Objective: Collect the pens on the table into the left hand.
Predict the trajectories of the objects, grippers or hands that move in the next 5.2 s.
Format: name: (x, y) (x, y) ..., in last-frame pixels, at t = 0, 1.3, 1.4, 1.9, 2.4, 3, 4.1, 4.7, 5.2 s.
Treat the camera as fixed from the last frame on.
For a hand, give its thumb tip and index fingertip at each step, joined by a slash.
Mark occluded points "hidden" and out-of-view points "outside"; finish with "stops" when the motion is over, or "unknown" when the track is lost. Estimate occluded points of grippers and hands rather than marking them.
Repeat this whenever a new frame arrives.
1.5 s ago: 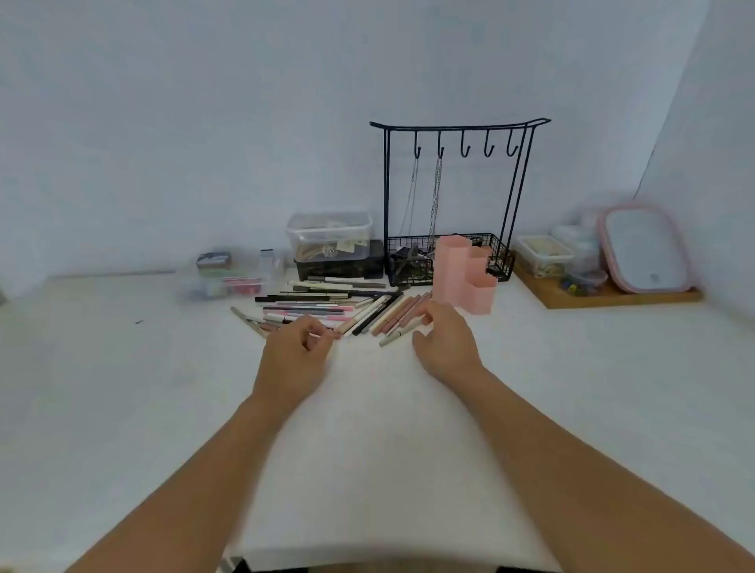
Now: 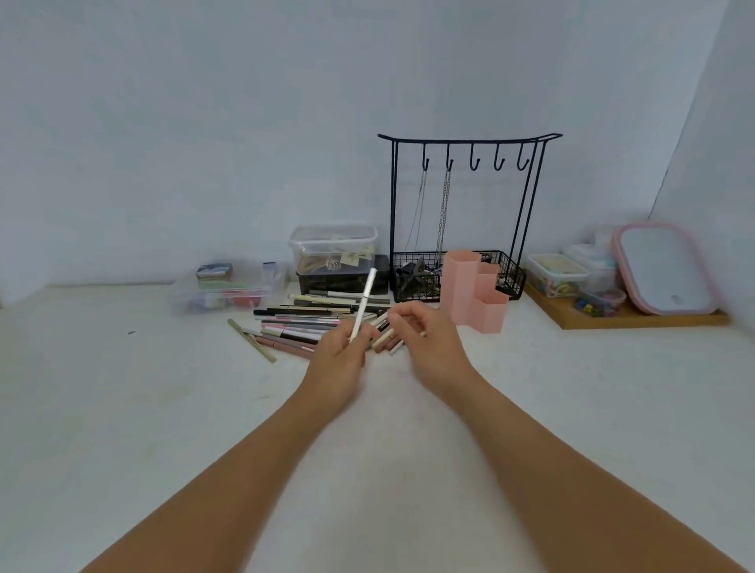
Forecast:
bunch of pens: (363, 305) (365, 299) (364, 308) (364, 298) (351, 287) (345, 291) (356, 296) (332, 299) (335, 295)
silver pen: hidden (399, 343) (399, 343) (399, 343) (399, 343) (391, 344) (363, 284) (337, 280) (343, 278)
dusty pink pen: hidden hidden hidden hidden hidden hidden (394, 341) (399, 340) (392, 304)
left hand: (365, 328)/(377, 341) (369, 310)/(375, 319) (365, 308)/(376, 326) (370, 315)/(373, 330) (363, 301)/(356, 328) (357, 305)/(355, 326) (369, 305)/(364, 329) (357, 297)/(347, 334) (357, 299)/(343, 333)
right hand: (393, 322)/(389, 319) (374, 267)/(370, 262) (370, 280)/(367, 275) (366, 295)/(367, 292) (416, 342)/(407, 334) (409, 342)/(406, 344) (362, 304)/(362, 313) (413, 337)/(400, 331) (400, 314)/(399, 314)

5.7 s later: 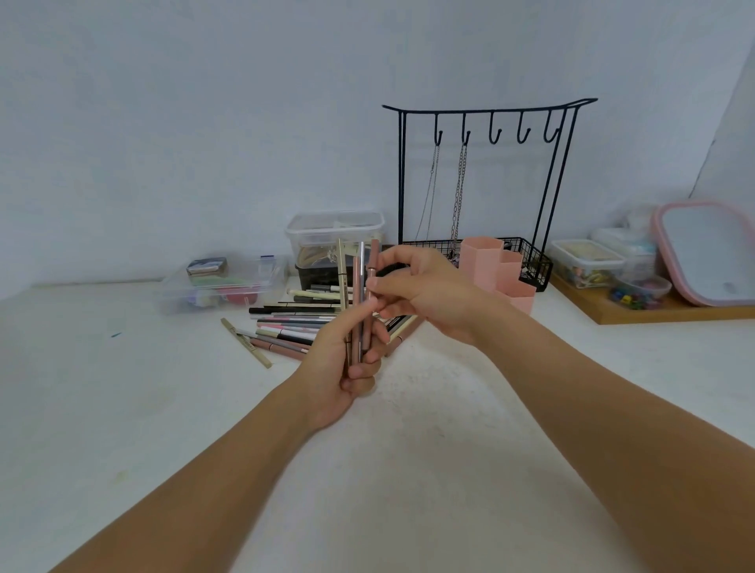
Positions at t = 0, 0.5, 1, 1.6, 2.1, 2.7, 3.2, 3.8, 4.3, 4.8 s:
bunch of pens: (355, 301) (344, 297) (319, 292) (329, 297) (347, 303) (337, 298) (323, 295) (332, 294) (348, 297) (328, 290)
silver pen: (362, 284) (347, 276) hidden hidden hidden hidden hidden hidden hidden hidden
dusty pink pen: (373, 278) (354, 290) (328, 283) (337, 287) hidden hidden hidden hidden hidden hidden
dusty pink pen: (402, 338) (402, 338) (399, 339) (394, 322) (362, 288) (343, 290) (330, 287) (338, 285) (354, 288) hidden
cream pen: hidden hidden hidden (397, 334) (397, 334) (397, 334) (397, 336) (392, 276) (369, 296) (333, 273)
left hand: (382, 305)/(385, 341) (381, 322)/(354, 343) (361, 303)/(340, 334) (371, 312)/(348, 340) (402, 327)/(377, 341) (383, 318)/(351, 343) (366, 300)/(350, 338) (369, 301)/(378, 325) (383, 300)/(390, 332) (369, 299)/(358, 323)
right hand: (367, 287)/(369, 277) (351, 314)/(353, 314) (421, 330)/(406, 326) (410, 322)/(403, 323) (362, 299)/(363, 291) (387, 293)/(385, 295) (405, 333)/(392, 328) (396, 261)/(391, 271) (372, 289)/(371, 290) (379, 296)/(377, 295)

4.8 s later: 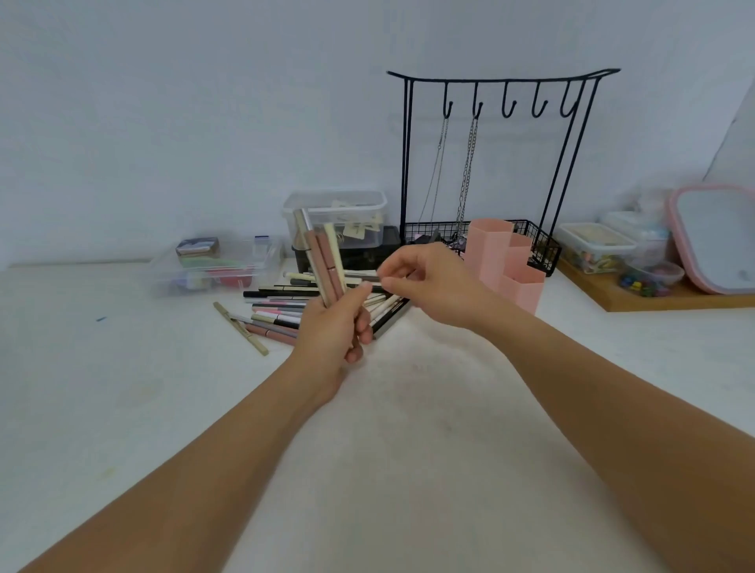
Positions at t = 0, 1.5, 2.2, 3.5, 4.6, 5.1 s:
bunch of pens: (328, 275) (347, 285) (330, 276) (332, 279) (308, 275) (318, 280)
thick black pen: (392, 317) hidden (387, 317) (371, 270) (312, 272) (328, 276)
beige and white pen: hidden hidden hidden hidden (370, 317) (387, 278)
left hand: (372, 285)/(360, 311) (382, 280)/(380, 324) (368, 281)/(348, 316) (363, 272)/(364, 307) (355, 276)/(337, 314) (367, 282)/(358, 316)
right hand: (381, 282)/(378, 281) (363, 275)/(366, 275) (409, 301)/(403, 294) (368, 270)/(365, 264) (385, 321)/(373, 311) (394, 284)/(392, 284)

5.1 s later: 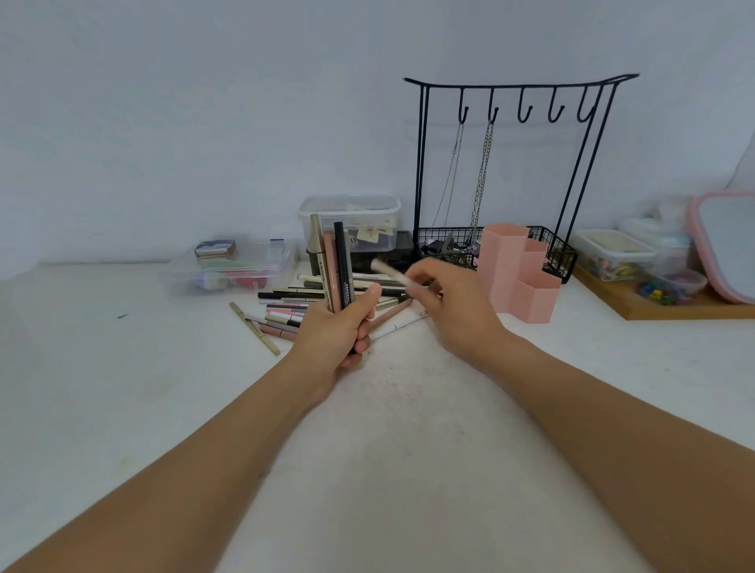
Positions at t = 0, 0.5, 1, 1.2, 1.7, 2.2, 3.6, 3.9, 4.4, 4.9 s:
bunch of pens: (334, 279) (340, 276) (365, 285) (362, 287) (347, 279) (353, 280) (342, 276) (344, 276) (329, 268) (325, 271)
thick black pen: (343, 272) (356, 268) (374, 277) (368, 278) (351, 272) (354, 276) (343, 267) (347, 270) (331, 260) (322, 261)
beige and white pen: (402, 279) (386, 271) (379, 282) (376, 281) (360, 267) (366, 262) hidden hidden hidden hidden
slim white pen: (399, 327) (399, 327) (399, 327) (399, 327) (399, 327) (417, 271) (368, 257) (369, 262) hidden hidden
slim dark blue pen: hidden hidden hidden hidden (420, 303) (420, 303) (415, 302) (411, 295) (369, 252) (352, 279)
left hand: (382, 281)/(372, 315) (394, 287)/(383, 315) (400, 320)/(390, 325) (399, 312)/(395, 319) (396, 288)/(386, 315) (399, 290)/(386, 317) (395, 293)/(381, 303) (393, 293)/(381, 305) (371, 263)/(377, 299) (369, 297)/(374, 311)
right hand: (409, 285)/(406, 285) (384, 251)/(377, 251) (377, 265)/(369, 251) (374, 263)/(373, 254) (414, 311)/(405, 299) (418, 282)/(420, 286) (429, 301)/(443, 296) (439, 307)/(441, 315) (375, 294)/(375, 287) (351, 324)/(360, 317)

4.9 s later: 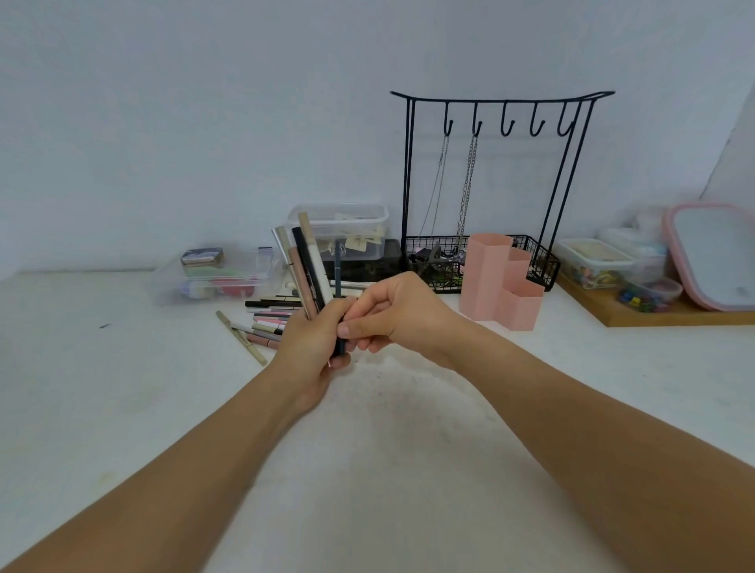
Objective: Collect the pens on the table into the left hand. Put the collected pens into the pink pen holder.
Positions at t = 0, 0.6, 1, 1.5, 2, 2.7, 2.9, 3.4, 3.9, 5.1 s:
pink pen holder: (499, 282) (499, 282) (499, 282) (499, 282) (499, 282) (461, 289) (463, 307) (469, 290) (469, 290) (460, 301)
bunch of pens: (313, 281) (300, 277) (327, 286) (309, 282) (352, 293) (342, 288) (349, 291) (374, 298) (414, 263) (540, 241)
thick black pen: (309, 272) (299, 268) (326, 275) (306, 273) (353, 281) hidden hidden hidden hidden hidden
slim dark blue pen: (339, 289) (313, 260) (342, 266) (318, 263) (369, 269) hidden hidden hidden hidden hidden
peach pink pen: hidden (391, 336) (394, 267) (377, 288) (364, 319) (362, 307) (372, 309) hidden hidden hidden
left hand: (356, 307)/(361, 321) (345, 282)/(329, 315) (369, 287)/(358, 319) (346, 279)/(358, 305) (396, 321)/(379, 324) (382, 306)/(374, 316) (391, 326)/(382, 324) (385, 349)/(392, 341) (360, 332)/(369, 306) (371, 343)/(390, 322)
right hand: (338, 334)/(347, 327) (411, 326)/(404, 328) (395, 272)/(393, 283) (400, 286)/(396, 295) (370, 291)/(377, 284) (488, 341)/(480, 336) (415, 303)/(453, 308) (335, 304)/(343, 316) (376, 249)/(382, 276) (449, 307)/(514, 253)

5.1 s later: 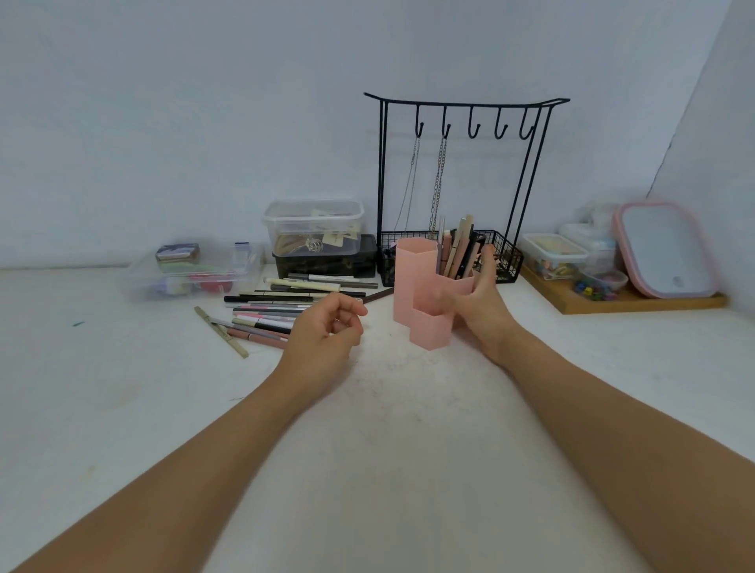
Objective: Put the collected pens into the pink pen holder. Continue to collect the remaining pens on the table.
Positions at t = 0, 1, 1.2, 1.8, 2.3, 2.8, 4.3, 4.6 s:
pink pen holder: (431, 294) (473, 275) stops
pile of assorted pens: (281, 310) (281, 310) (281, 310) (266, 318) (317, 325) (337, 331) stops
brown and silver pen: (377, 295) (377, 295) (377, 295) (377, 295) (388, 304) (398, 312) (282, 260) (305, 260)
white pen with pink cap: hidden (317, 310) (317, 310) (317, 310) (317, 310) (317, 310) (340, 252) (299, 244)
left hand: (347, 335)/(365, 315) (282, 298)/(277, 289) (237, 306)/(208, 303) (280, 317)/(261, 316) (326, 322)/(299, 318) (334, 296)/(335, 296) (313, 267)/(315, 282) (329, 268)/(330, 293)
right hand: (420, 300)/(481, 249) (356, 304)/(352, 273) (341, 290)/(342, 271) (302, 288)/(325, 281) (374, 289)/(367, 266) (402, 313)/(399, 311) (368, 286)/(363, 301) (327, 301)/(321, 312)

